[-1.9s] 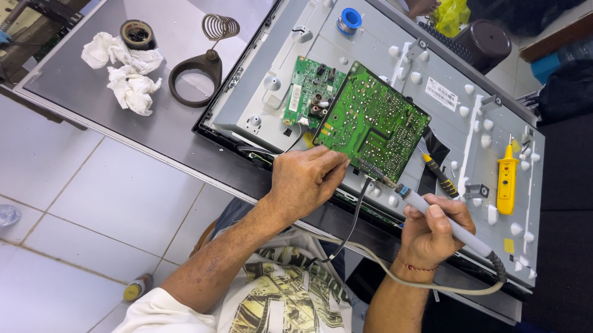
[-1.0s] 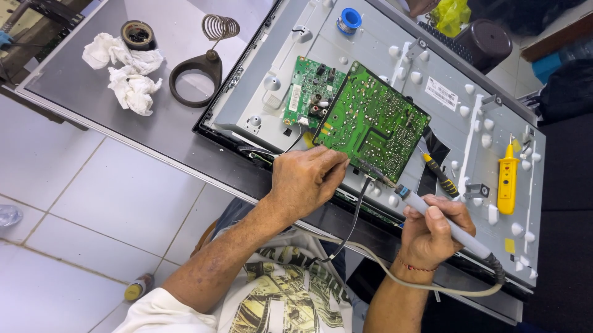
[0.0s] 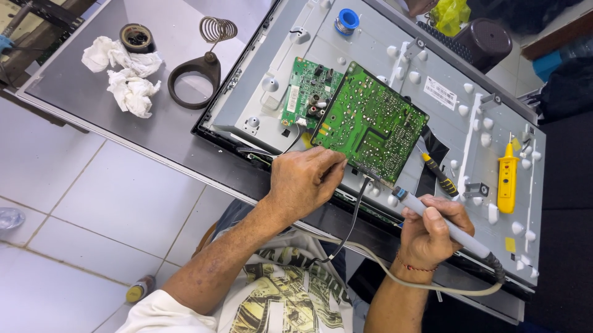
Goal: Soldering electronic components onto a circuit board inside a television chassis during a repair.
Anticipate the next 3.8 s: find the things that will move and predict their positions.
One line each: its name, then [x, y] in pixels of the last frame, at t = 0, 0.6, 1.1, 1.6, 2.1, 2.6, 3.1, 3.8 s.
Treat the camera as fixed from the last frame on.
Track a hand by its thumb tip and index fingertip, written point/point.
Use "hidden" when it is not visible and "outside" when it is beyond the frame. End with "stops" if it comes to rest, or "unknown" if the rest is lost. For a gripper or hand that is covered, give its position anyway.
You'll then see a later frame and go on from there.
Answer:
grey soldering iron: [426, 211] [427, 212] [428, 210] [429, 210] [430, 211] [429, 210] [450, 206] hidden
right hand: [429, 212]/[428, 206] [432, 212]/[430, 207] [434, 211]/[432, 207] [436, 212]/[433, 206] [435, 213]/[434, 206] [433, 213]/[433, 208] [459, 214]/[457, 198] unknown

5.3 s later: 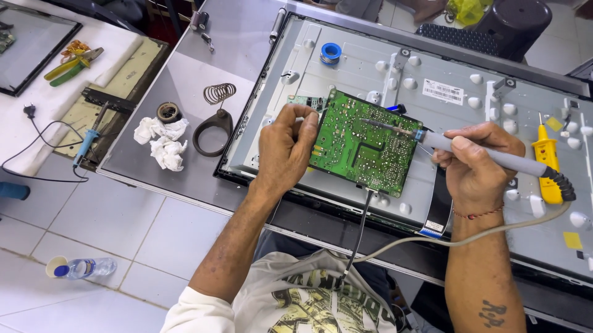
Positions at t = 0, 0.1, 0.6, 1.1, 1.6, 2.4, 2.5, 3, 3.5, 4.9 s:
grey soldering iron: [459, 147] [461, 147] [441, 142] [435, 144] [434, 145] [434, 135] [440, 134] stops
left hand: [314, 119]/[316, 122] [306, 109]/[310, 109] [326, 113]/[325, 116] [317, 111]/[315, 114] [320, 113]/[319, 118] [317, 114]/[317, 116] [318, 114]/[317, 116] [313, 113]/[310, 115] [313, 113]/[310, 116] [319, 117]/[318, 120]
right hand: [456, 144]/[452, 137] [458, 143]/[454, 138] [443, 139]/[438, 134] [435, 140]/[429, 135] [435, 142]/[428, 137] [439, 129]/[436, 126] [442, 129]/[441, 127] [449, 127]/[449, 124] [452, 130]/[452, 125] [447, 131]/[447, 126]

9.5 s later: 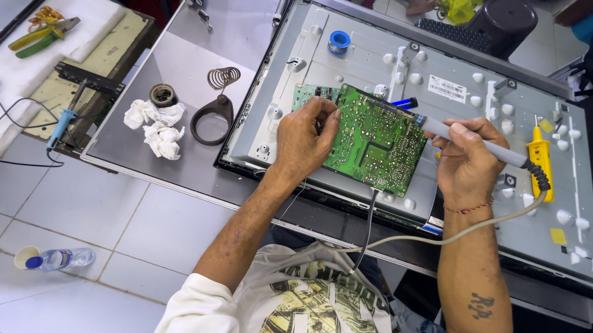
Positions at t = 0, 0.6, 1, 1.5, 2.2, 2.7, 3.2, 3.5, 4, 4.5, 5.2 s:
grey soldering iron: [452, 134] [453, 135] [485, 126] [504, 83] [467, 124] [474, 125] [472, 106] [469, 112] stops
thin solder wire: [342, 108] [342, 108] [342, 108] [343, 107] [342, 108] [354, 107] [355, 92] [360, 101] [364, 105] stops
left hand: [337, 113]/[334, 116] [338, 113]/[334, 117] [337, 113]/[335, 116] [338, 112]/[336, 116] [337, 109]/[333, 112] [347, 110]/[344, 114] [349, 94]/[350, 100] [353, 104]/[350, 104] [356, 107]/[354, 107] [358, 107]/[357, 105] [361, 105]/[359, 104]
right hand: [453, 129]/[453, 127] [453, 129]/[453, 127] [496, 125]/[497, 120] [514, 84]/[505, 81] [463, 117]/[458, 114] [471, 119]/[466, 118] [468, 101]/[467, 99] [464, 108]/[459, 105] stops

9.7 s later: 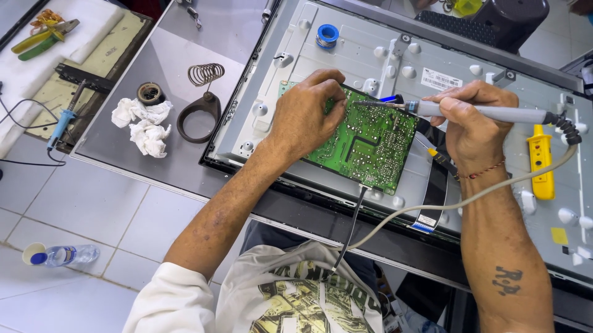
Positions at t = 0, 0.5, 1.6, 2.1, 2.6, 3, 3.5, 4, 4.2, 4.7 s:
grey soldering iron: [455, 110] [454, 111] [460, 111] [463, 106] [448, 106] [453, 111] [450, 122] [446, 123] stops
thin solder wire: [347, 102] [349, 103] [349, 99] [331, 93] [329, 96] [334, 97] [346, 102] stops
left hand: [343, 102]/[341, 103] [342, 101]/[342, 103] [340, 101]/[340, 104] [326, 95]/[324, 102] [323, 98]/[322, 103] [330, 99]/[328, 102] [339, 103]/[341, 104] stops
right hand: [443, 104]/[440, 100] [442, 103]/[440, 100] [449, 106]/[445, 100] [458, 100]/[452, 96] [446, 100]/[440, 96] [450, 107]/[446, 106] [446, 117]/[441, 113] [441, 115]/[436, 112] stops

